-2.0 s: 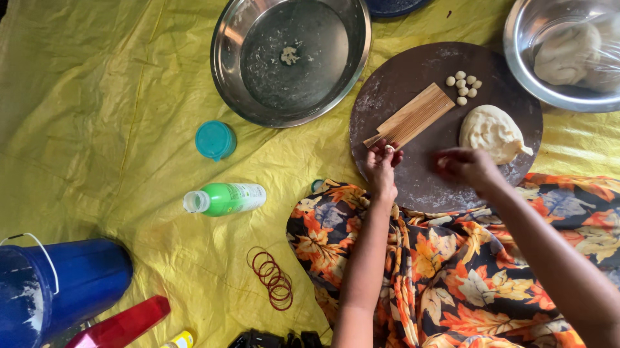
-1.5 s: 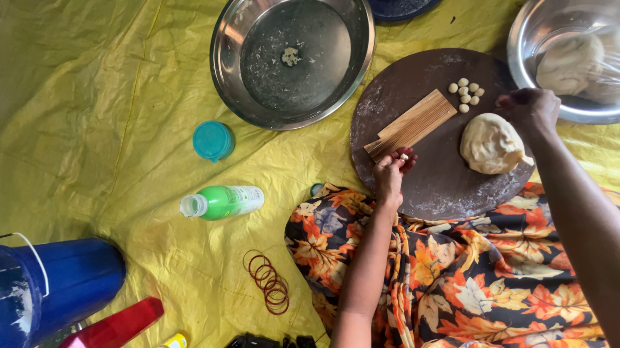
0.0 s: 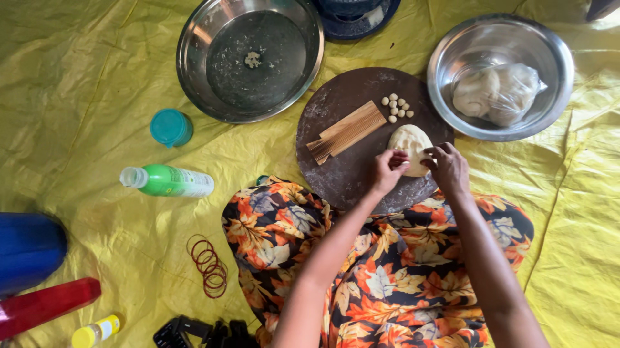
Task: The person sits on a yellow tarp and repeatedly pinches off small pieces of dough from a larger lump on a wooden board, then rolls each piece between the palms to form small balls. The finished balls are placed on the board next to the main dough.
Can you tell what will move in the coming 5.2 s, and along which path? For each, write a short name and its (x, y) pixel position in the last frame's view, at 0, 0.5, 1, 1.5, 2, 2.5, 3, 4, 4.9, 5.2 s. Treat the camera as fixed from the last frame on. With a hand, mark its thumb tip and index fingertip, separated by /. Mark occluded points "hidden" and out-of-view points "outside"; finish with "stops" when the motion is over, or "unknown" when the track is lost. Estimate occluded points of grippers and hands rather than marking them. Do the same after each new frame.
small dough ball: hidden (428, 159) (469, 157) (424, 165) (424, 166) (429, 164) (457, 155) (439, 161) (458, 165) (448, 166)
left hand: (410, 163)/(408, 155) (422, 160)/(420, 154) (422, 158)/(422, 156) (416, 160)/(422, 156) (419, 164)/(419, 158) (418, 163)/(418, 158) (419, 164)/(417, 157) (437, 159)/(429, 155) (440, 160)/(434, 151) (442, 167)/(444, 158)
right hand: (421, 161)/(425, 151) (429, 159)/(431, 155) (482, 162)/(473, 153) (421, 167)/(425, 160) (431, 164)/(438, 162) (432, 165)/(436, 163) (459, 167)/(455, 157) (442, 168)/(446, 161) (461, 168)/(460, 159) (449, 172)/(450, 163)

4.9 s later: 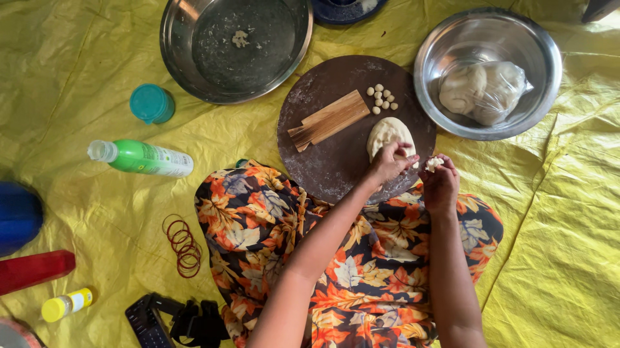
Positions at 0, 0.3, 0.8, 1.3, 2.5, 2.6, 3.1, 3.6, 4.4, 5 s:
small dough ball: (434, 163) (425, 164) (416, 163) (430, 165) (419, 160) (419, 159) (413, 160) (407, 161) (408, 161) (419, 160)
left hand: (417, 157)/(413, 147) (419, 164)/(422, 155) (411, 158)/(414, 155) (410, 162)/(418, 139) (416, 165)/(420, 155) (415, 166)/(421, 155) (411, 163)/(410, 157) (408, 161)/(405, 158) (401, 157)/(404, 149) (414, 160)/(414, 157)
right hand: (437, 166)/(437, 157) (425, 169)/(427, 160) (416, 169)/(426, 152) (434, 166)/(437, 152) (421, 164)/(427, 152) (421, 163)/(424, 154) (415, 165)/(416, 158) (401, 169)/(409, 151) (416, 165)/(419, 152) (418, 166)/(421, 156)

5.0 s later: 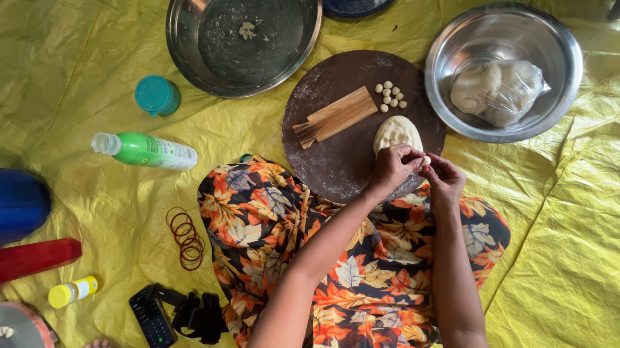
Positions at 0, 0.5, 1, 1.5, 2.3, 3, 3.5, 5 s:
small dough ball: (425, 160) (427, 157) (435, 160) (443, 160) (437, 148) (434, 159) (418, 164) (410, 168)
left hand: (420, 161)/(421, 157) (430, 160)/(427, 151) (431, 164)/(435, 155) (440, 168)/(438, 164) (432, 153)/(433, 146) (424, 158)/(427, 156) (415, 160)/(416, 162) (407, 166)/(405, 161)
right hand: (424, 166)/(428, 155) (429, 162)/(434, 151) (431, 169)/(442, 155) (444, 165)/(450, 159) (431, 171)/(435, 154) (429, 166)/(438, 148) (417, 167)/(421, 159) (405, 175)/(411, 161)

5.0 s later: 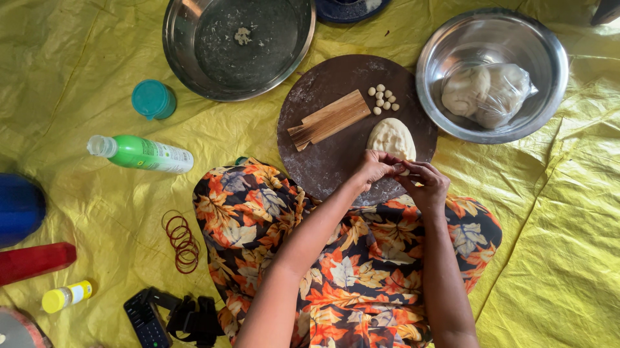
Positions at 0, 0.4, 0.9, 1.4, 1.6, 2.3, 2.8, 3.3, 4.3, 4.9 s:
small dough ball: (404, 169) (406, 166) (403, 165) (408, 165) (408, 169) (409, 162) (408, 167) (412, 168) (419, 173) (380, 155)
left hand: (401, 169)/(399, 164) (403, 166)/(402, 162) (405, 172)/(409, 157) (402, 163)/(400, 167) (404, 166)/(403, 167) (402, 169)/(401, 171) (399, 170)/(397, 167) (405, 165)/(402, 170) (337, 155)/(338, 160) (322, 155)/(324, 159)
right hand: (398, 176)/(404, 162) (406, 172)/(409, 164) (404, 173)/(406, 160) (399, 179)/(409, 157) (404, 171)/(408, 160) (399, 178)/(407, 156) (409, 165)/(409, 169) (401, 173)/(406, 160) (412, 168)/(407, 171) (383, 149)/(372, 146)

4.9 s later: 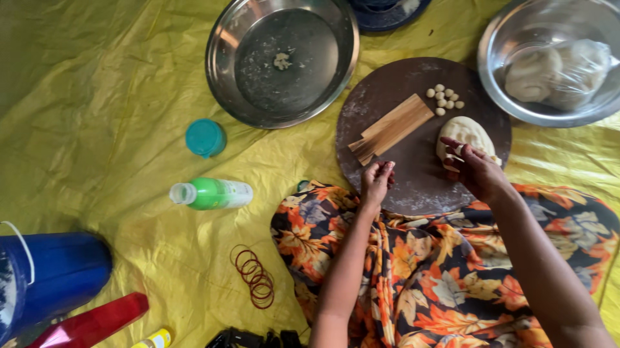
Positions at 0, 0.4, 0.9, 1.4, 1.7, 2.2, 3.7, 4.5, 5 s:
small dough ball: hidden (399, 167) (399, 167) (399, 166) (404, 168) (399, 175) hidden (431, 98) (431, 98)
small dough ball: (455, 153) (438, 159) (436, 160) (446, 139) (448, 125) (451, 102) stops
small dough piece: hidden hidden hidden hidden hidden hidden (500, 155) (503, 155) (509, 147)
left hand: (391, 163)/(393, 167) (399, 168)/(397, 159) (396, 167)/(402, 162) (404, 168)/(403, 164) (401, 164)/(405, 163) (404, 178)/(400, 163) (443, 119)/(451, 105) (494, 154)/(490, 153) (475, 145)/(485, 129)
right hand: (464, 147)/(448, 145) (445, 158)/(437, 154) (443, 159)/(436, 154) (448, 132)/(445, 131) (449, 100)/(454, 96) (504, 121)/(504, 117) (498, 160)/(502, 151) (512, 155)/(512, 153) (513, 150)/(514, 141)

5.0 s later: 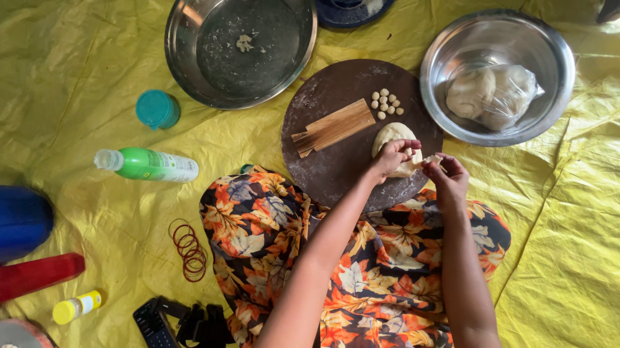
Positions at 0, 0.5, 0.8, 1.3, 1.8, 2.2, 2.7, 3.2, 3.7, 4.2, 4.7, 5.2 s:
small dough piece: (430, 159) (410, 161) (412, 161) (413, 158) (422, 163) (421, 163) (419, 163) stops
left hand: (409, 155)/(420, 141) (409, 156)/(410, 153) (413, 165)/(413, 153) (415, 164)/(414, 151) (416, 166)/(415, 162) (419, 168)/(416, 164) (418, 165)/(418, 155) (417, 163)/(422, 155) (417, 161)/(417, 154) (413, 161)/(411, 155) (414, 158)/(416, 149) (420, 161)/(416, 156)
right hand: (432, 163)/(435, 155) (415, 163)/(416, 156) (417, 161)/(422, 152) (416, 162)/(417, 153) (428, 160)/(424, 158) (425, 163)/(423, 159) (421, 168)/(421, 158) (423, 162)/(422, 155) (418, 164)/(422, 155) (415, 165)/(418, 158) (421, 161)/(424, 154) (414, 170)/(415, 152)

